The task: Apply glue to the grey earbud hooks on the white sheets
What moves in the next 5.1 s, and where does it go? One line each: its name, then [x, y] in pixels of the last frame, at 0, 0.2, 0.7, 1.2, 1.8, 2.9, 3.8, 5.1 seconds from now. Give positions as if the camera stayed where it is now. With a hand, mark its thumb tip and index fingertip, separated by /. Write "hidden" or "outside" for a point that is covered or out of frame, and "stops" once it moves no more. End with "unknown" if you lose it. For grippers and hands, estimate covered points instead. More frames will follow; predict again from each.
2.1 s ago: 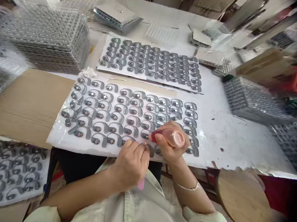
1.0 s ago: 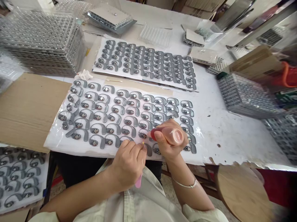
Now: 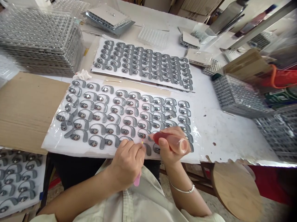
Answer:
red glue squeeze bottle: [171, 142] [170, 142] [170, 146] [171, 147] [174, 148] [169, 148] [167, 148] [171, 125]
thin pink pick tool: [138, 170] [138, 170] [138, 170] [134, 165] [131, 159] [128, 149] [126, 142] [136, 153]
left hand: [141, 149]/[143, 151] [142, 150]/[144, 150] [141, 150]/[145, 151] [138, 148]/[145, 151] [137, 145]/[142, 149] [136, 143]/[140, 145] [138, 140]/[139, 141] [141, 138]/[145, 138]
right hand: [158, 138]/[164, 133] [158, 137]/[162, 133] [157, 140]/[162, 136] [158, 140]/[163, 138] [161, 144]/[166, 139] [157, 142]/[161, 139] [155, 144]/[158, 139] [159, 122]/[163, 121]

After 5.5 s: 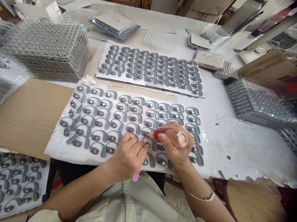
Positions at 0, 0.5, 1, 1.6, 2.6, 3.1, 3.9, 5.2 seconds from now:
red glue squeeze bottle: [171, 137] [171, 137] [172, 138] [180, 146] [173, 143] [174, 146] [174, 147] [170, 147]
thin pink pick tool: [139, 165] [138, 165] [138, 165] [137, 166] [137, 165] [136, 163] [134, 153] [131, 142]
left hand: [145, 149]/[147, 148] [144, 147]/[147, 148] [144, 147]/[147, 148] [143, 147]/[146, 150] [142, 147]/[145, 150] [142, 147]/[147, 149] [139, 142]/[144, 147] [140, 139]/[142, 143]
right hand: [158, 132]/[162, 132] [159, 132]/[162, 130] [160, 132]/[164, 132] [167, 139]/[172, 135] [161, 137]/[165, 134] [161, 140]/[166, 137] [161, 140]/[166, 138] [157, 141]/[161, 137]

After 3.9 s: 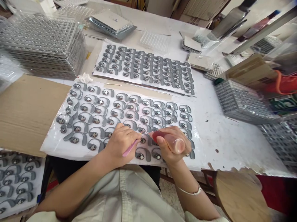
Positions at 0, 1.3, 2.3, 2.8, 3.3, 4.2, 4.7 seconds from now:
red glue squeeze bottle: [168, 141] [165, 141] [183, 110] [171, 115] [167, 116] stops
thin pink pick tool: [131, 148] [128, 138] [139, 142] [139, 146] stops
left hand: [136, 137]/[141, 141] [137, 135]/[139, 138] [148, 129]/[148, 130] [147, 132]/[145, 134] stops
right hand: [156, 135]/[161, 133] [152, 136]/[156, 132] [176, 108]/[172, 111] [159, 113]/[163, 113] [155, 115]/[160, 119] stops

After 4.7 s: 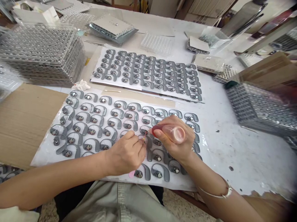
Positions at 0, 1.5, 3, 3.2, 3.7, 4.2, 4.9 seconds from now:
red glue squeeze bottle: [169, 132] [172, 134] [173, 134] [173, 134] [171, 136] [169, 139] [169, 138]
thin pink pick tool: [135, 162] [135, 160] [132, 143] [132, 142] [131, 138] [130, 135] [131, 133]
left hand: [145, 146]/[143, 148] [145, 145]/[142, 148] [142, 138]/[143, 143] [141, 138]/[142, 143] [141, 136]/[143, 141] stops
right hand: [154, 129]/[160, 133] [156, 131]/[161, 134] [158, 131]/[161, 135] [159, 131]/[162, 135] [156, 134]/[160, 137] [154, 135]/[159, 138] [153, 136]/[158, 139]

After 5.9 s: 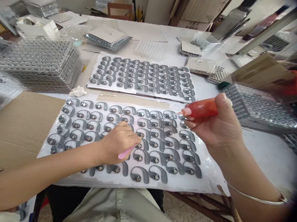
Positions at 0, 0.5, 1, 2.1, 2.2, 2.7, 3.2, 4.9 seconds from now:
red glue squeeze bottle: [204, 109] [168, 112] [159, 118] [160, 118] [160, 118] [160, 118] [161, 119] [217, 100]
thin pink pick tool: [128, 152] [131, 147] [134, 149] [134, 149] [134, 149] [134, 149] [134, 149] [135, 146]
left hand: [134, 141]/[138, 146] [141, 133]/[140, 136] [142, 137]/[138, 142] [141, 136]/[137, 142] [141, 136]/[138, 141] [141, 136]/[138, 140] [141, 136]/[139, 140] [139, 133]/[142, 138]
right hand: [216, 93]/[200, 110] [156, 109]/[160, 112] [147, 117]/[152, 118] [148, 117]/[153, 119] [148, 117]/[152, 118] [148, 117]/[152, 118] [148, 117]/[153, 118] [222, 86]/[214, 100]

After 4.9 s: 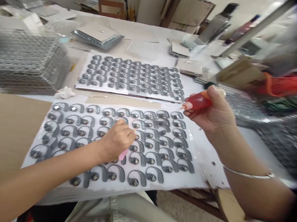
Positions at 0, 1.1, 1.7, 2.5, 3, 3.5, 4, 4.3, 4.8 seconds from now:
red glue squeeze bottle: [202, 101] hidden [164, 130] [161, 131] [160, 133] [159, 134] [158, 135] [157, 135] [156, 135]
thin pink pick tool: [126, 149] [125, 148] [124, 136] [123, 138] [124, 138] [124, 137] [124, 132] stops
left hand: [130, 136]/[133, 140] [129, 137]/[133, 140] [129, 131]/[131, 136] [129, 132]/[129, 137] [129, 132]/[129, 137] [129, 132]/[131, 136] [129, 130]/[132, 133] stops

